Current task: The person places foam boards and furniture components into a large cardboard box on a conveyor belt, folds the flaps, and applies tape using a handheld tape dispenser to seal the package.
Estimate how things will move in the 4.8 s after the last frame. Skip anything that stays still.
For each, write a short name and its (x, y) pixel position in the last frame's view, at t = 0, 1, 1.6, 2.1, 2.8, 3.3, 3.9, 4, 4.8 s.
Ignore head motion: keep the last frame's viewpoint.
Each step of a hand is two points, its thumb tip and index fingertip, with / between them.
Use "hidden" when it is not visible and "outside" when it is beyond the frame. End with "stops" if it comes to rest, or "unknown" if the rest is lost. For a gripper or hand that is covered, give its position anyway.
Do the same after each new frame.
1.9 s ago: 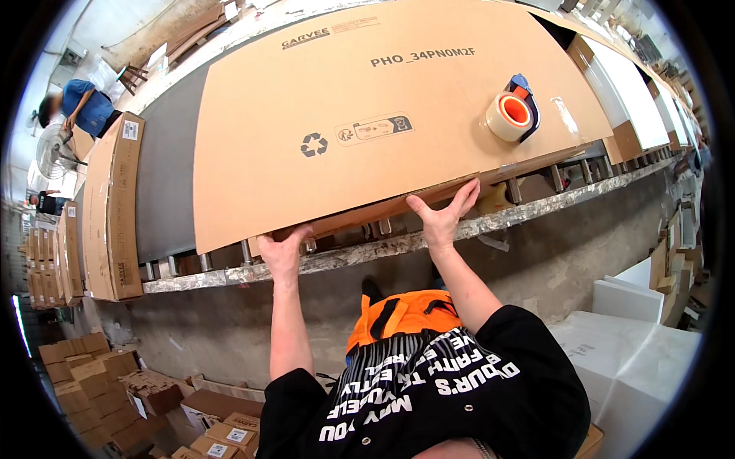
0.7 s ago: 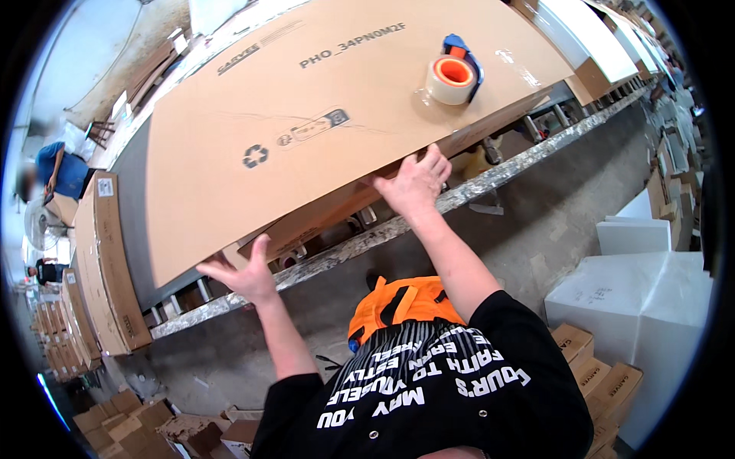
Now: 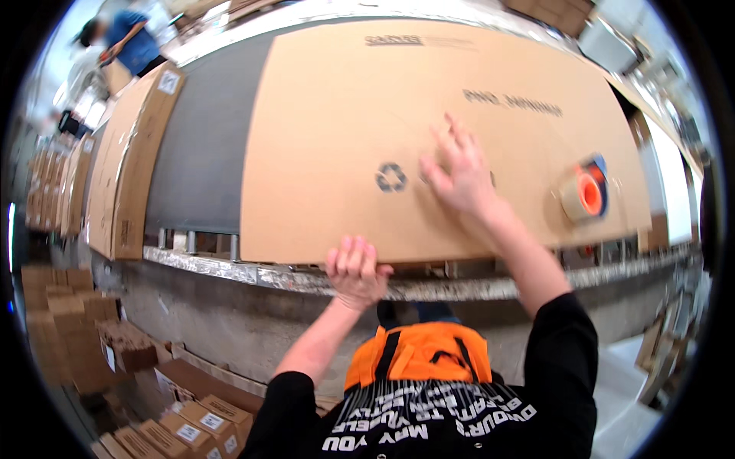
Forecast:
large Garvee cardboard box: (431, 143) (413, 148) stops
blue and orange tape dispenser: (586, 190) (586, 190) (586, 190) (551, 199) (381, 293) (385, 337) (423, 325) (433, 308) (367, 276)
left hand: (388, 267)/(373, 245) (366, 270)/(359, 266) (354, 267)/(376, 215) (344, 264)/(363, 217) (346, 248)/(351, 214) (346, 274)/(342, 243) (224, 277)/(228, 277) (236, 256)/(229, 246) (260, 250)/(257, 256)
right hand: (428, 162)/(437, 132) (393, 203)/(390, 151) (524, 207)/(538, 205) (553, 212)/(557, 176) (373, 320)/(391, 292) (399, 350)/(378, 332) (454, 334)/(410, 332) (466, 320)/(418, 311) (405, 298)/(364, 270)

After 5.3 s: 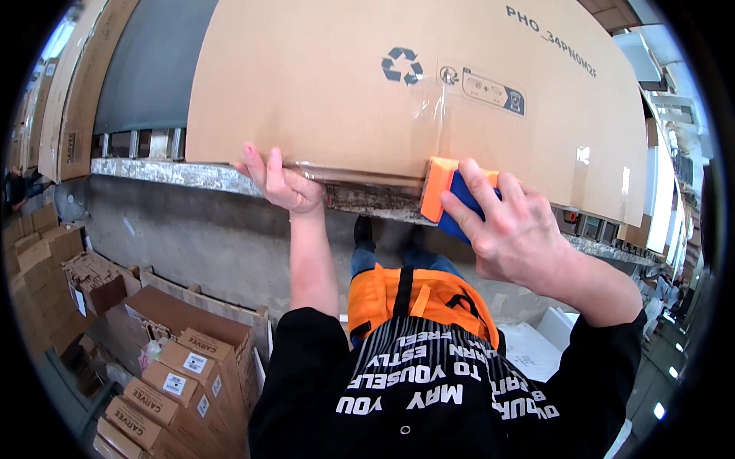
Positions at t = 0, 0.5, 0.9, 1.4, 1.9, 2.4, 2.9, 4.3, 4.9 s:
large Garvee cardboard box: (448, 80) (448, 80) (448, 80) (448, 80) (448, 80) (448, 80) (448, 80) (428, 64) (437, 30)
blue and orange tape dispenser: (459, 197) (504, 192) (519, 184) (499, 186) (573, 210) (574, 221) (577, 272) (582, 211) (573, 126)
left hand: (283, 171)/(259, 154) (344, 153)/(325, 111) (444, 174)/(442, 114) (503, 190)/(533, 142) (556, 211)/(573, 170) (591, 217)/(602, 178) (587, 209)/(599, 170) (329, 136)/(311, 86) (486, 160)/(499, 103)
right hand: (486, 231)/(464, 194) (539, 231)/(537, 204) (560, 230)/(562, 213) (563, 232)/(568, 218) (617, 246)/(618, 228) (608, 240)/(608, 231) (608, 284)/(605, 268) (601, 227)/(602, 188) (610, 144)/(606, 130)

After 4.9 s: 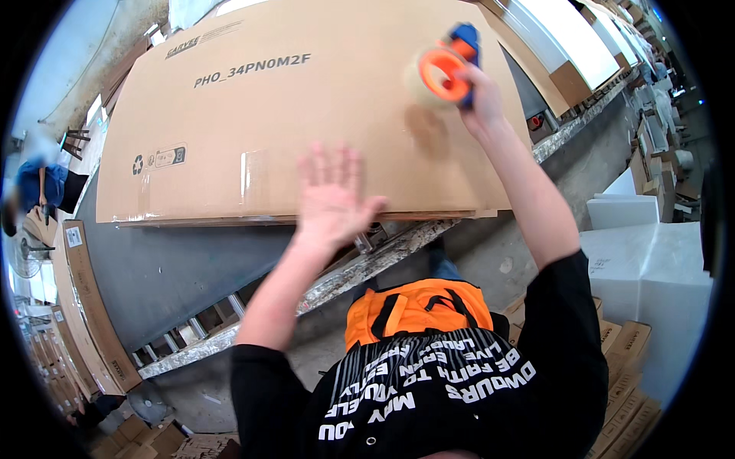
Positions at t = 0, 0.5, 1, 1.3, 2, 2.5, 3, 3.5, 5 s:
large Garvee cardboard box: (293, 109) (307, 122) (283, 124) (281, 123) (316, 166) (308, 177) (282, 170) (268, 165) (215, 290)
blue and orange tape dispenser: (448, 69) (296, 122) (296, 122) (296, 122) (296, 122) (296, 122) (296, 122) (341, 143) (350, 177)
left hand: (372, 198)/(345, 150) (460, 176)/(427, 140) (435, 184)/(405, 156) (388, 245)/(340, 233) (343, 334)/(296, 321) (383, 306)/(377, 280) (427, 274)/(424, 231) (453, 248)/(445, 213) (309, 350)/(266, 324)
right hand: (453, 74)/(444, 63) (386, 28)/(389, 18) (388, 3)/(396, 5) (426, 39)/(434, 34) (492, 216)/(502, 189) (508, 229)/(502, 220) (516, 194)/(501, 183) (343, 208)/(334, 197) (310, 343)/(297, 316)

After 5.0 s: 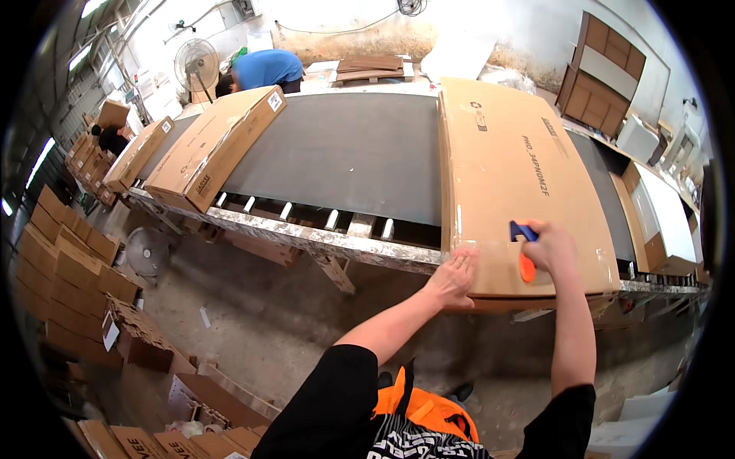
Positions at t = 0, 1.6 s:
large Garvee cardboard box: (517, 189) (506, 205)
blue and orange tape dispenser: (526, 249) (588, 286)
left hand: (473, 305)/(478, 254) (384, 316)/(397, 266)
right hand: (536, 258)/(535, 242) (603, 321)/(614, 317)

